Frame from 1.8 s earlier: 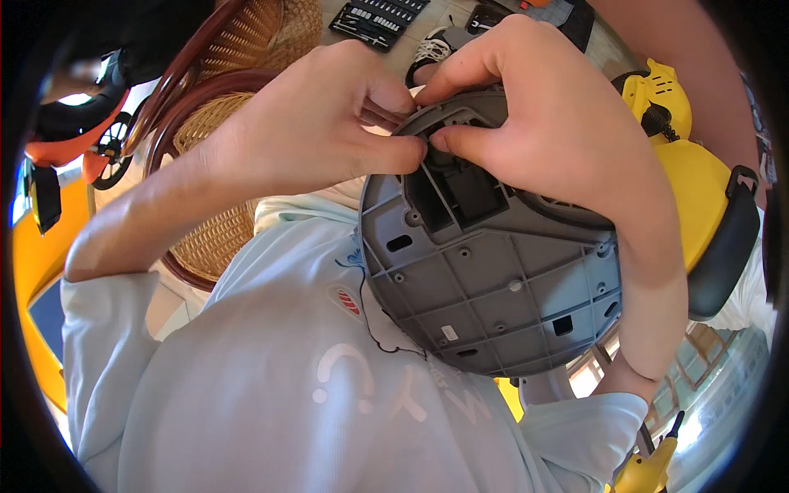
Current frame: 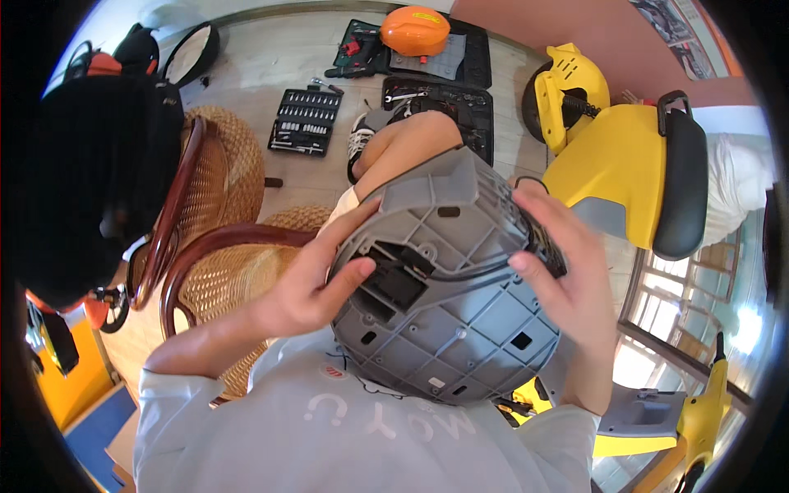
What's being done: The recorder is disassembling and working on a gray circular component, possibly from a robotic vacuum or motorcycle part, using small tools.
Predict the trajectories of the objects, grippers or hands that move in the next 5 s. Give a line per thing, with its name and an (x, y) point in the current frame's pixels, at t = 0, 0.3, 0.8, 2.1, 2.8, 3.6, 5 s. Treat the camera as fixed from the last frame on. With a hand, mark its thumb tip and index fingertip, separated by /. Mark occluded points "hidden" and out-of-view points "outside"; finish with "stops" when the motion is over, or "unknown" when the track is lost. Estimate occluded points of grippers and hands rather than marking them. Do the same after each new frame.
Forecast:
gray ribbed plastic bucket housing: (450, 281) (457, 264) (452, 247) (439, 194) (445, 299) (423, 289) (414, 280)
gray plastic cover plate with long arm: (380, 118) (380, 118) (380, 118) (365, 75) (428, 268) (410, 229) (400, 235)
left hand: (372, 266)/(377, 206) (384, 254)/(394, 185) (431, 153)/(447, 137) (364, 68)/(361, 71) (376, 255)/(391, 222) (381, 211)/(404, 183) (376, 251)/(375, 173)
right hand: (508, 256)/(520, 196) (410, 330)/(408, 256) (410, 314)/(410, 263) (390, 256)/(377, 227) (391, 294)/(379, 267) (463, 281)/(479, 239) (438, 272)/(481, 228)

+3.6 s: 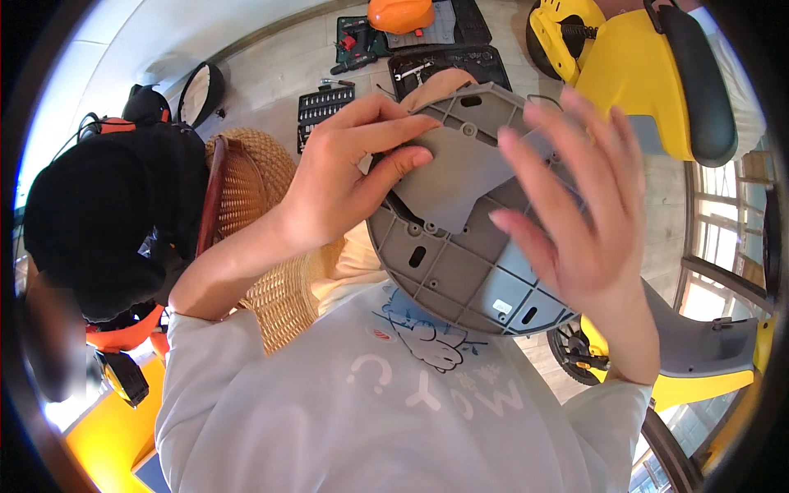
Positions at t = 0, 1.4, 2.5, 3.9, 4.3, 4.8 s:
gray ribbed plastic bucket housing: (481, 228) (470, 221) (474, 193) (441, 162) (446, 157) (456, 173)
gray plastic cover plate with long arm: (454, 176) (444, 182) (442, 212) (448, 220) (453, 213) (450, 233)
left hand: (418, 158)/(433, 125) (422, 195)/(404, 131) (417, 206)/(402, 132) (416, 177)/(416, 135) (425, 199)/(411, 128) (420, 175)/(413, 136)
right hand: (519, 206)/(521, 149) (492, 207)/(522, 146) (481, 235)/(459, 190) (468, 187)/(448, 107) (481, 196)/(467, 100) (470, 251)/(455, 188)

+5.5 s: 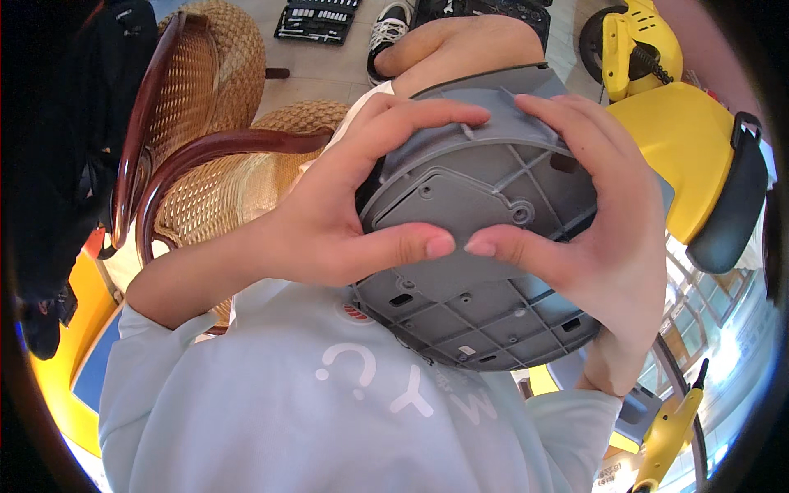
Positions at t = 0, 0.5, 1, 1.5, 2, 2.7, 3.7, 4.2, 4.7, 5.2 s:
gray ribbed plastic bucket housing: (483, 222) (493, 225) (484, 247) (496, 263) (488, 275) (522, 266) (542, 241) (520, 262) (516, 278) (502, 260)
gray plastic cover plate with long arm: (459, 234) (474, 217) (465, 212) (469, 202) (470, 204) (471, 190) (548, 187) (552, 209) (582, 256) hidden
left hand: (442, 251)/(462, 112) (457, 283)/(441, 100) (454, 277)/(439, 121) (465, 265)/(463, 108) (454, 254)/(432, 47) (490, 241)/(515, 103) (567, 231)/(609, 170) (540, 290)/(624, 211) (572, 291)/(654, 179) (535, 243)/(570, 123)
right hand: (502, 229)/(534, 107) (513, 189)/(543, 102) (495, 235)/(523, 109) (494, 183)/(549, 113) (539, 148)/(552, 110) (652, 235)/(646, 185) (608, 235)/(636, 195) (592, 241)/(636, 194) (610, 234)/(666, 196) (550, 190)/(613, 135)

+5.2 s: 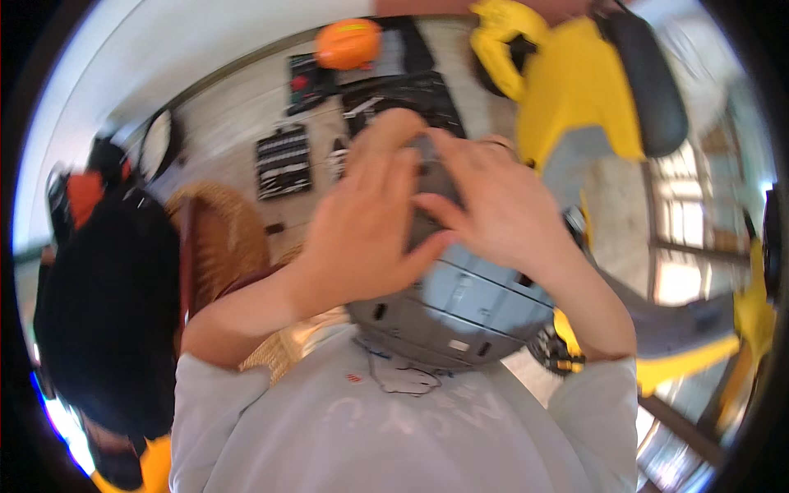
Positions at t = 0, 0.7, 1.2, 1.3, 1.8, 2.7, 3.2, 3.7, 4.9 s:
gray ribbed plastic bucket housing: (446, 265) (455, 268) (427, 229) (422, 222) (434, 195) (454, 229) (441, 239) stops
gray plastic cover plate with long arm: hidden hidden (399, 218) (401, 216) hidden hidden (428, 226) (424, 211) (424, 211)
black and red cordless drill: (309, 90) (309, 90) (309, 90) (309, 90) (309, 90) (316, 91) (316, 90) outside (441, 263)
left hand: (450, 238)/(417, 156) (474, 233)/(426, 121) (316, 94)/(320, 93) (307, 102)/(307, 104) (319, 123)/(307, 110) (319, 125)/(303, 113) (310, 105)/(296, 108) (330, 9)/(323, 17) (349, 55)/(346, 63)
right hand: (433, 200)/(454, 139) (459, 173)/(469, 97) (410, 157)/(418, 96) (409, 146)/(415, 95) (421, 91)/(453, 86) (453, 94)/(500, 136) (456, 142)/(481, 117) (456, 165)/(562, 93) (489, 303)/(470, 277)

